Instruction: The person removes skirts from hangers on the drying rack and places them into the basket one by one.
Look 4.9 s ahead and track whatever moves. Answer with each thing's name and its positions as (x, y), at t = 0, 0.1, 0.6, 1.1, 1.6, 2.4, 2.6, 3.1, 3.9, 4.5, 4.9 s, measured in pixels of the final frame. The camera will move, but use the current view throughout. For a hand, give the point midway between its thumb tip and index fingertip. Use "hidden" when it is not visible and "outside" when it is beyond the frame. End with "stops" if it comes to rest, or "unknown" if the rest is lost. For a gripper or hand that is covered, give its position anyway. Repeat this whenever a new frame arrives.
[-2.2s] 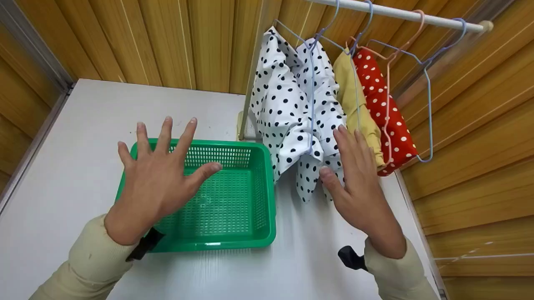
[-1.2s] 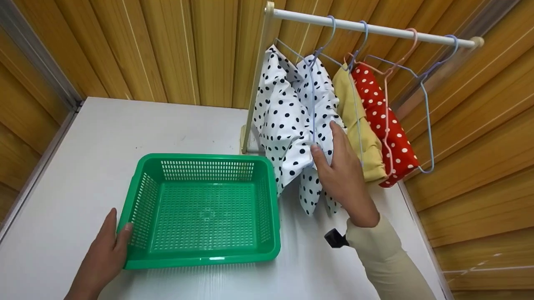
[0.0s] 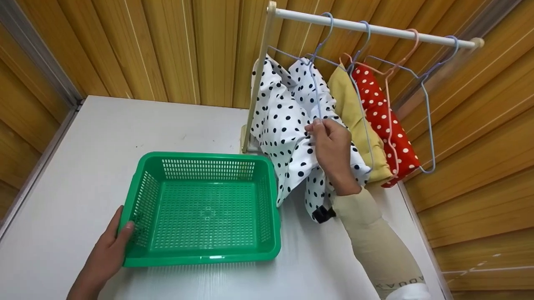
white skirt with black polka dots: (285, 132) (285, 132) (290, 132) (299, 136) (306, 150) (307, 163) (306, 161) (307, 160) (302, 161) (293, 161) (289, 164)
blue wire hanger: (314, 81) (313, 80) (324, 76) (339, 78) (351, 90) (348, 101) (350, 100) (353, 98) (351, 100) (358, 98) (356, 98)
left hand: (131, 212) (131, 212) (132, 212) (131, 211) (131, 211) (130, 211) (130, 212) (160, 193) (286, 181) (265, 177) (250, 181)
right hand: (317, 126) (317, 125) (326, 125) (341, 133) (352, 151) (351, 165) (351, 162) (350, 160) (349, 163) (356, 157) (363, 159)

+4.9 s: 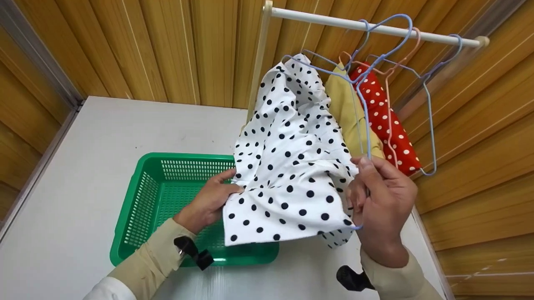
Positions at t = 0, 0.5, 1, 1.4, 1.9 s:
white skirt with black polka dots: (288, 167) (282, 174) (275, 176) (273, 175) (266, 176)
blue wire hanger: (355, 102) (352, 106) (348, 109) (353, 109) (351, 113)
left hand: (249, 182) (245, 199) (235, 195) (235, 192) (214, 193)
right hand: (362, 163) (364, 166) (349, 171) (355, 170) (360, 170)

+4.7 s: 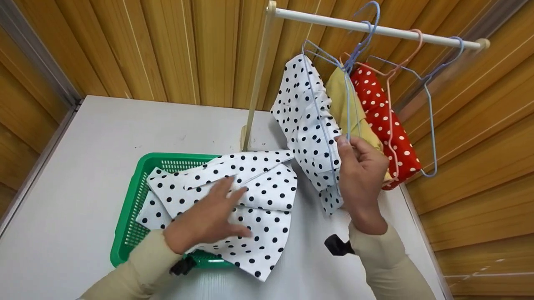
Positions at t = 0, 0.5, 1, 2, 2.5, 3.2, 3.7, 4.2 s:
white skirt with black polka dots: (238, 204) (219, 204) (214, 203) (206, 204) (210, 201) (211, 212) stops
blue wire hanger: (341, 89) (331, 79) (334, 82) (324, 81) (314, 79) (298, 82) (296, 82) (290, 86)
left hand: (251, 210) (290, 196) (250, 164) (252, 206) (249, 217) (148, 221) (128, 219) (128, 218)
right hand: (344, 140) (333, 124) (337, 126) (329, 129) (318, 127) (303, 129) (295, 125) (312, 123)

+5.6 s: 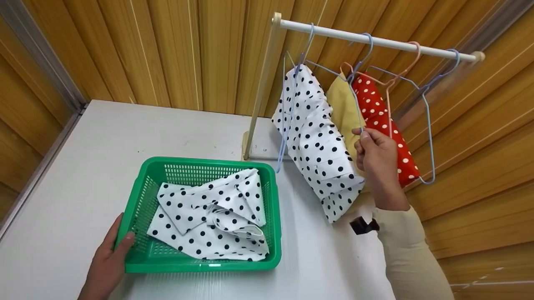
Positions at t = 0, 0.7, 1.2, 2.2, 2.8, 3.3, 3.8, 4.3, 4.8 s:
white skirt with black polka dots: (317, 140) (321, 145) (322, 145) (323, 140) (326, 143) (331, 151) (329, 154) (331, 156) (333, 159)
blue wire hanger: (355, 98) (357, 99) (360, 97) (365, 91) (367, 96) (367, 104) (366, 107) stops
right hand: (360, 133) (365, 133) (368, 132) (371, 131) (374, 140) (375, 148) (374, 154) (373, 157) (372, 162)

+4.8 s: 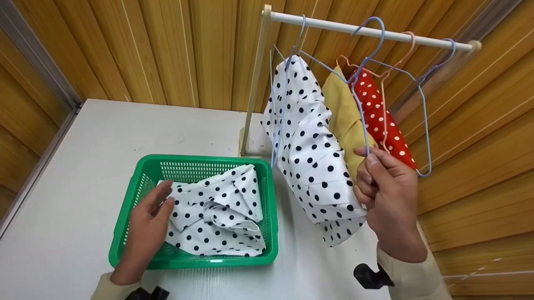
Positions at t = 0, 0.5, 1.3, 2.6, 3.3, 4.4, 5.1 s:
white skirt with black polka dots: (313, 152) (312, 149) (311, 147) (298, 157) (295, 157) (289, 160) (286, 163)
blue wire hanger: (357, 103) (357, 103) (358, 104) (364, 103) (364, 105) (362, 107) (366, 110)
left hand: (176, 190) (254, 179) (289, 168) (271, 175) (264, 182) (253, 184) (244, 184)
right hand: (366, 155) (366, 156) (366, 158) (375, 151) (382, 154) (382, 155) (383, 159)

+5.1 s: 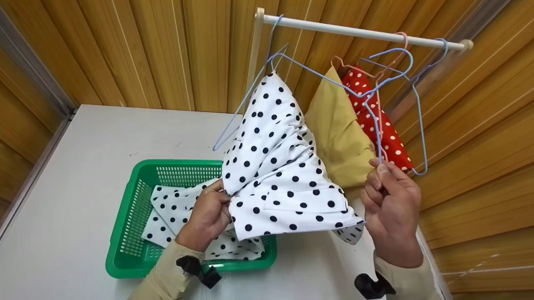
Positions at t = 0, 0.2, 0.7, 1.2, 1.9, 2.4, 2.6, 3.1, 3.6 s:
white skirt with black polka dots: (282, 169) (283, 169) (278, 172) (275, 173) (280, 175) (287, 181) (288, 181) (290, 178) (287, 173)
blue wire hanger: (361, 114) (364, 115) (360, 118) (359, 120) (349, 122) (358, 118) (361, 119) (363, 120) (368, 119)
left hand: (241, 191) (238, 193) (231, 193) (223, 188) (244, 179) (242, 202) (236, 204) (225, 203) (217, 201)
right hand: (380, 163) (386, 164) (388, 167) (389, 170) (364, 179) (377, 177) (381, 177) (386, 180) (388, 179)

